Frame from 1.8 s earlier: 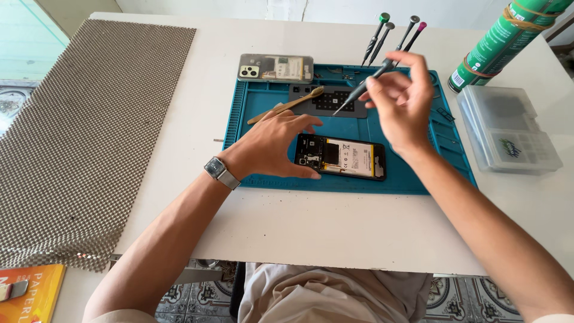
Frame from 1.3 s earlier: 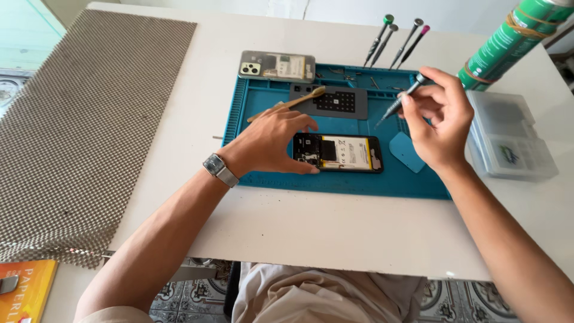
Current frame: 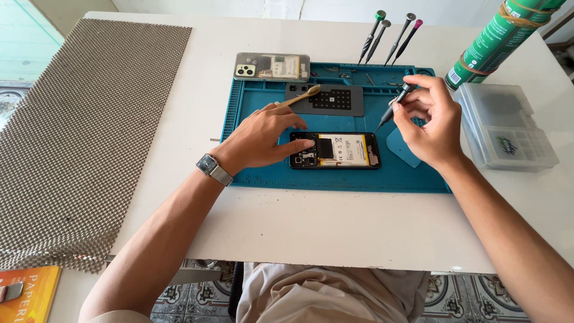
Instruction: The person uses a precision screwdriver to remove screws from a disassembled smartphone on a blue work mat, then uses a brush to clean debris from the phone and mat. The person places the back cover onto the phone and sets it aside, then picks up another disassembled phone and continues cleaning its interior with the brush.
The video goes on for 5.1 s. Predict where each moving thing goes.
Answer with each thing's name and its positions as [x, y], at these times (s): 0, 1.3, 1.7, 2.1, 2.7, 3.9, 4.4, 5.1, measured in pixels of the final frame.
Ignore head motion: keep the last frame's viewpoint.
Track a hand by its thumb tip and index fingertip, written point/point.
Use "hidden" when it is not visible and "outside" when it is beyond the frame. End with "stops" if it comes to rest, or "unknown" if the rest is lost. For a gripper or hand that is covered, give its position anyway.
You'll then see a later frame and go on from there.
dark gray precision screwdriver: [394, 107] [392, 110] [392, 110] [392, 110] [370, 123] [372, 124] [372, 124] [403, 108]
left hand: [310, 148]/[301, 131] [311, 148]/[300, 132] [310, 149]/[301, 132] [310, 148]/[301, 132] [335, 161]/[334, 142] [332, 150]/[326, 147] [331, 150]/[326, 146] [321, 141]/[311, 118]
right hand: [397, 104]/[407, 80] [394, 108]/[404, 85] [393, 109]/[402, 86] [394, 108]/[404, 85] [378, 121]/[396, 97] [377, 126]/[403, 105] [377, 126]/[402, 106] [407, 104]/[422, 81]

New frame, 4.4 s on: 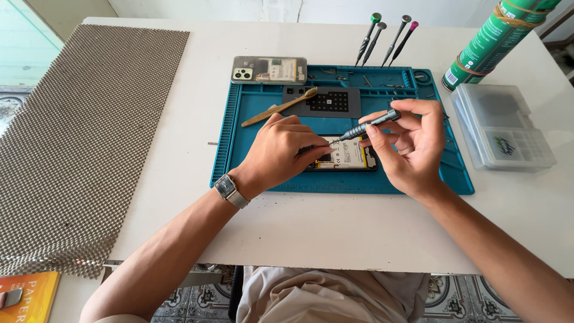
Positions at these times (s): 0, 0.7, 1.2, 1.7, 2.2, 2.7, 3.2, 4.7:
dark gray precision screwdriver: [367, 127] [398, 110] [394, 110] [393, 109] [392, 111] [392, 113] [392, 112] [379, 116]
left hand: [327, 153]/[322, 149] [317, 145]/[307, 121] [295, 127]/[293, 118] [297, 128]/[294, 119] [298, 129]/[294, 122] [299, 130]/[294, 123] stops
right hand: [372, 129]/[397, 108] [402, 107]/[417, 83] [396, 110]/[408, 87] [397, 108]/[411, 85] [396, 109]/[408, 87] [392, 112]/[404, 91] [394, 111]/[405, 89] [379, 133]/[387, 104]

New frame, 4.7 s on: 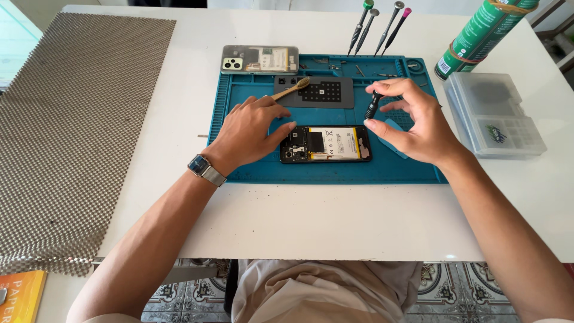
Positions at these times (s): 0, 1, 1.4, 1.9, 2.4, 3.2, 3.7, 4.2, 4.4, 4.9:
dark gray precision screwdriver: [372, 108] [374, 108] [377, 104] [379, 104] [376, 98] [373, 118] [382, 119] stops
left hand: [291, 127]/[284, 118] [283, 117]/[285, 117] [284, 119]/[284, 117] [270, 119]/[279, 110] [280, 118]/[276, 118] [322, 137]/[321, 134] [323, 133]/[324, 107] [325, 135]/[326, 109] [325, 135]/[326, 113] [324, 133]/[323, 113]
right hand: [372, 126]/[380, 95] [365, 110]/[383, 89] [369, 108]/[387, 90] [371, 110]/[387, 85] [370, 105]/[390, 78] [369, 129]/[406, 98] [377, 130]/[422, 106] [375, 133]/[420, 104] stops

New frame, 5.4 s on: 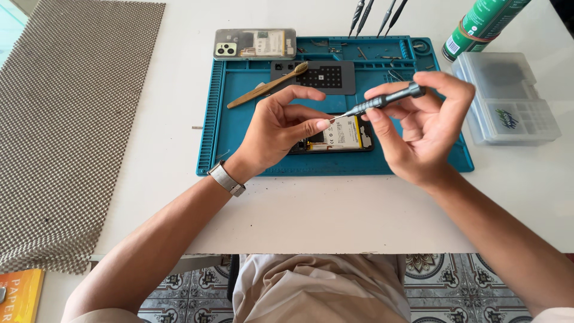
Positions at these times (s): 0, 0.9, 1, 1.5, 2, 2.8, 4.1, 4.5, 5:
dark gray precision screwdriver: [379, 101] [380, 102] [377, 104] [376, 105] [375, 105] [371, 112] [371, 110] stops
black opened smartphone with exposed battery: [329, 135] [314, 128] [314, 128] [313, 127] [311, 127] [311, 129] [314, 130] [316, 134] [316, 134]
left hand: [322, 124]/[322, 100] [301, 155]/[297, 99] [302, 154]/[298, 100] [301, 155]/[296, 104] [301, 155]/[295, 105] [300, 157]/[296, 106] [302, 156]/[298, 103] [276, 165]/[276, 92] [254, 156]/[249, 92]
right hand: [375, 113]/[419, 82] [376, 110]/[389, 73] [375, 110]/[389, 75] [373, 110]/[388, 78] [371, 111]/[387, 79] [373, 111]/[381, 98] [365, 123]/[373, 98] [368, 125]/[376, 94] [366, 125]/[370, 93]

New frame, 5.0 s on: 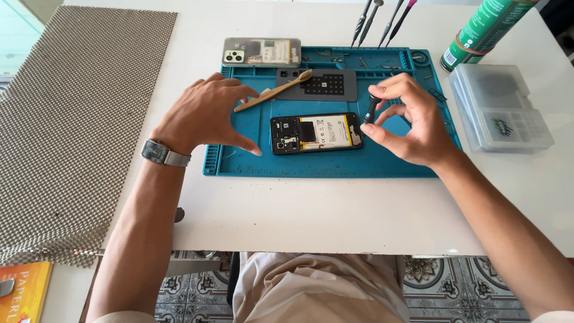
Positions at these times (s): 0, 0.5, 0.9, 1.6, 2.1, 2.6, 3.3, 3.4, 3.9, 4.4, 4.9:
dark gray precision screwdriver: [370, 111] [373, 114] [391, 91] hidden hidden [399, 112] stops
black opened smartphone with exposed battery: [317, 133] [317, 133] [317, 133] [317, 133] [317, 134] [328, 116] [279, 107] [288, 113] [289, 115] [284, 114] [269, 102]
wooden toothbrush: [274, 92] [274, 92] [274, 91] [372, 109] [399, 91] [357, 116] [340, 150] [340, 153] [326, 162] [359, 144] [349, 155]
left hand: [257, 157]/[253, 95] [275, 166]/[270, 102] [253, 110]/[247, 97] [323, 132]/[322, 124] [289, 160]/[273, 111] [304, 140]/[293, 81] [242, 60]/[306, 72] [246, 68]/[316, 82] [246, 75]/[318, 99] [246, 78]/[317, 99] [240, 69]/[299, 94]
right hand: [367, 128]/[372, 97] [365, 130]/[374, 99] [385, 94]/[400, 71] [359, 127]/[359, 92] [389, 97]/[381, 105] [362, 117]/[366, 131] [337, 158]/[338, 153] [338, 159]/[339, 154] [323, 171]/[334, 170] [357, 153]/[376, 148] [349, 164]/[368, 164]

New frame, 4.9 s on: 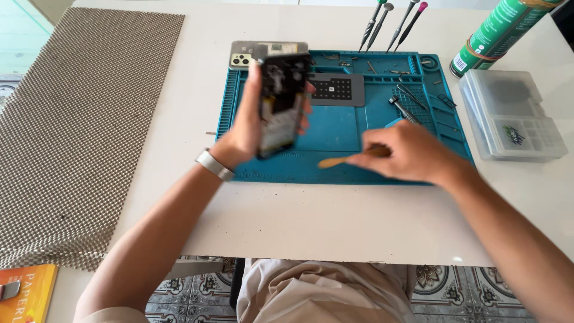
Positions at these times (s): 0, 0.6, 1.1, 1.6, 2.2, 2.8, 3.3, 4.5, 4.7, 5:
dark gray precision screwdriver: [406, 114] [406, 114] [406, 114] [406, 114] [406, 114] [406, 114] [406, 114] [385, 144] [422, 134] [431, 121]
black opened smartphone with exposed battery: [282, 105] [198, 78] [213, 86] [206, 89] [202, 89] [207, 88] [208, 85] [213, 85] stops
wooden toothbrush: [357, 158] [369, 134] [338, 125] [321, 108] [313, 132] [320, 144] [351, 152] [385, 114] [413, 97] [426, 87]
left hand: [251, 71]/[308, 97] [152, 32]/[221, 57] [175, 45]/[236, 65] [171, 49]/[231, 66] [160, 52]/[225, 69] [164, 49]/[228, 67] [165, 47]/[230, 68] [169, 43]/[231, 68] stops
right hand: [356, 167]/[375, 167] [362, 136]/[375, 144] [327, 125]/[340, 133] [312, 108]/[329, 122] [303, 136]/[314, 137] [318, 151]/[326, 151] [350, 158]/[362, 158] [381, 135]/[399, 138] [407, 123]/[426, 118] [411, 102]/[437, 101]

